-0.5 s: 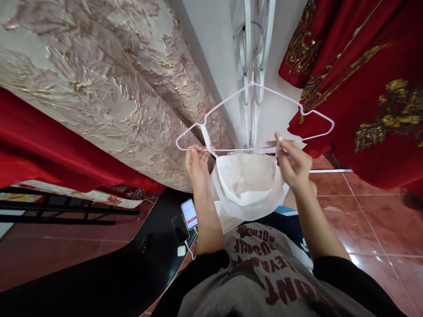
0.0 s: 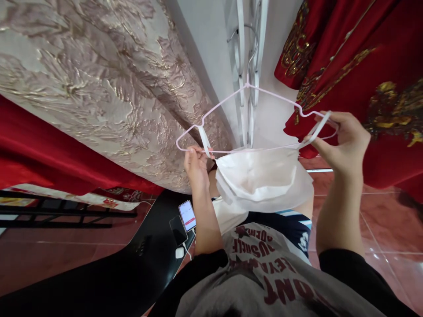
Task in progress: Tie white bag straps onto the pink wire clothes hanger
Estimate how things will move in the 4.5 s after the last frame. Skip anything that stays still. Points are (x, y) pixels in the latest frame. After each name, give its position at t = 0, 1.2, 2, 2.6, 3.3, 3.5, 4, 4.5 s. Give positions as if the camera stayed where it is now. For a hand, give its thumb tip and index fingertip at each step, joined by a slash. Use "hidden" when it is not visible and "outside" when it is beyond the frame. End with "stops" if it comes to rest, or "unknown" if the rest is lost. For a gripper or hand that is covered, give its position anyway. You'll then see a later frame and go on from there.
white fabric bag with straps: (260, 180) (245, 180) (246, 180) (243, 182) (247, 185) (241, 183) (238, 183) (246, 183)
left hand: (191, 146)/(198, 153) (158, 140)/(177, 131) (192, 145)/(201, 155) (188, 142)/(197, 155) (200, 147)/(207, 154) (197, 154)/(194, 149) (198, 140)/(196, 131) (193, 142)/(199, 150)
right hand: (302, 136)/(318, 115) (250, 159)/(239, 152) (286, 143)/(288, 132) (285, 131)/(283, 126) (262, 154)/(259, 148) (260, 153)/(255, 150) (260, 156)/(257, 153) (259, 157)/(254, 154)

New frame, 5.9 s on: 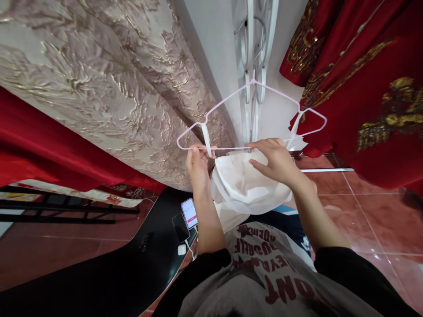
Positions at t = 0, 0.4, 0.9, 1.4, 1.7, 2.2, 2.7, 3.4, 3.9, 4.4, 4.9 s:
white fabric bag with straps: (249, 182) (248, 182) (233, 177) (253, 178) (249, 178) (265, 176) (245, 181) (248, 183) (248, 182) (261, 180) (251, 182)
left hand: (195, 144)/(204, 149) (196, 145)/(206, 149) (180, 143)/(180, 139) (203, 140)/(209, 150) (198, 138)/(206, 150) (197, 137)/(204, 149) (197, 148)/(199, 147) (201, 129)/(204, 126) (197, 147)/(199, 150) stops
right hand: (253, 158)/(246, 149) (251, 157)/(242, 148) (247, 160)/(240, 147) (293, 139)/(296, 128) (293, 123)/(292, 122) (340, 131)/(350, 124) (261, 153)/(259, 144) (264, 155)/(264, 148) (268, 156)/(267, 147) (308, 140)/(322, 122) (268, 152)/(266, 144)

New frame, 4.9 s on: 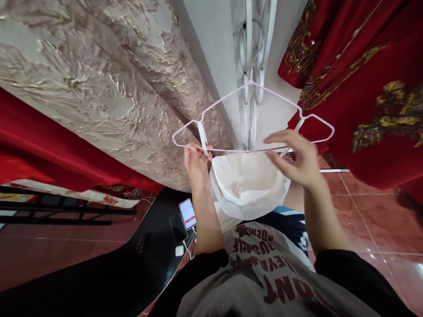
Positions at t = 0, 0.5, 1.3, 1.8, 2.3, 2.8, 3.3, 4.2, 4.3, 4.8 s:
pink wire clothes hanger: (252, 120) (251, 119) (242, 120) (244, 118) (244, 119) (245, 119) (252, 120) (246, 118) (247, 119) (250, 119)
white fabric bag with straps: (249, 183) (247, 183) (242, 180) (244, 180) (255, 176) (247, 184) (234, 182) (246, 182) (249, 181) (254, 180)
left hand: (194, 146)/(197, 150) (201, 152)/(211, 150) (195, 144)/(204, 148) (196, 142)/(204, 151) (196, 143)/(203, 151) (204, 146)/(209, 149) (175, 140)/(173, 135) (195, 142)/(197, 147) stops
right hand: (266, 153)/(263, 145) (252, 156)/(244, 150) (256, 158)/(250, 150) (280, 131)/(282, 134) (331, 113)/(327, 106) (263, 156)/(260, 148) (265, 158)/(262, 154) (294, 152)/(295, 132) (317, 146)/(318, 132) (299, 124)/(306, 122)

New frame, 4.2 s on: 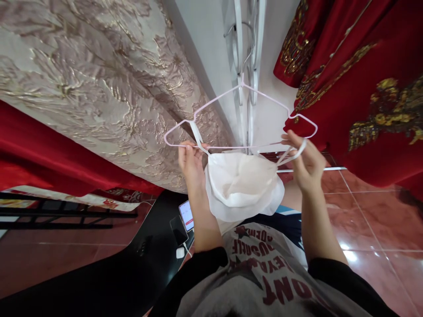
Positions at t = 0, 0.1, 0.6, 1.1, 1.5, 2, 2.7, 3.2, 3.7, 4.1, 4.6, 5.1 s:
pink wire clothes hanger: (241, 119) (243, 119) (246, 120) (247, 118) (250, 120) (249, 119) (243, 119) (242, 120) (246, 119) (251, 119) (252, 119) (243, 121)
white fabric bag with straps: (243, 183) (246, 182) (251, 180) (245, 180) (246, 183) (230, 178) (243, 179) (258, 178) (241, 184) (233, 183) (244, 184) (245, 186)
left hand: (191, 143)/(193, 149) (189, 144)/(192, 149) (191, 144)/(193, 150) (197, 146)/(201, 150) (210, 155)/(214, 159) (173, 147)/(177, 145) (189, 146)/(198, 154) (185, 145)/(194, 153) (197, 149)/(202, 151) (180, 147)/(174, 141) (189, 135)/(192, 144) (178, 150)/(187, 155)
right hand: (290, 151)/(290, 132) (313, 145)/(313, 131) (294, 123)/(301, 121) (251, 155)/(244, 147) (249, 158)/(241, 153) (247, 159)/(239, 154) (280, 124)/(282, 129) (334, 118)/(340, 112) (249, 156)/(247, 147) (256, 157)/(254, 154) (255, 159)/(253, 157) (294, 151)/(300, 143)

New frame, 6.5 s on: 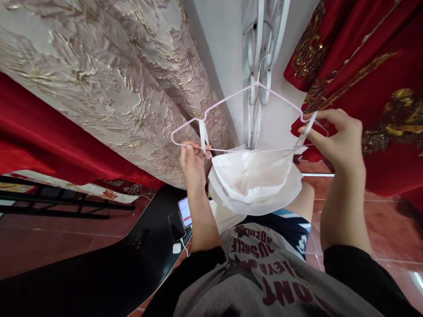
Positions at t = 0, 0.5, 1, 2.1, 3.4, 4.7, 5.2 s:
white fabric bag with straps: (254, 181) (248, 183) (247, 184) (251, 179) (260, 186) (238, 180) (245, 179)
left hand: (189, 143)/(195, 151) (190, 141)/(198, 151) (201, 148)/(212, 151) (199, 142)/(210, 149) (196, 140)/(204, 151) (162, 145)/(159, 141) (207, 121)/(208, 118)
right hand: (298, 129)/(305, 123) (274, 149)/(269, 146) (257, 156)/(249, 152) (290, 135)/(292, 136) (342, 145)/(341, 157) (278, 155)/(285, 143) (274, 158)/(281, 147)

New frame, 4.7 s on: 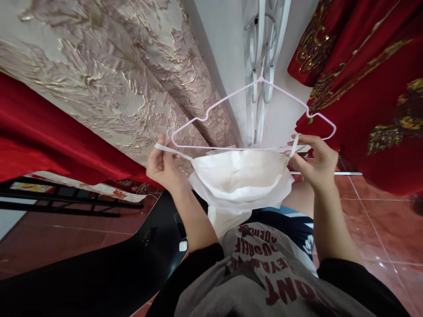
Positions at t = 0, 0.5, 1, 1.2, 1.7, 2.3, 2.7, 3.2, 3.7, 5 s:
white fabric bag with straps: (241, 179) (249, 178) (251, 179) (251, 181) (263, 179) (256, 183) stops
left hand: (165, 146)/(163, 141) (209, 120)/(210, 117) (190, 131)/(197, 134) (189, 133)/(197, 139) (185, 138)/(193, 145) (186, 139)/(193, 147) (185, 138)/(193, 147) (183, 136)/(192, 147) (183, 135)/(192, 148) (194, 143)/(199, 150)
right hand: (282, 152)/(289, 141) (278, 156)/(285, 145) (280, 156)/(288, 141) (315, 151)/(316, 152) (348, 131)/(355, 137) (316, 128)/(326, 121) (311, 120)/(324, 112) (330, 111)/(330, 98) (313, 108)/(322, 94) (308, 145)/(300, 142)

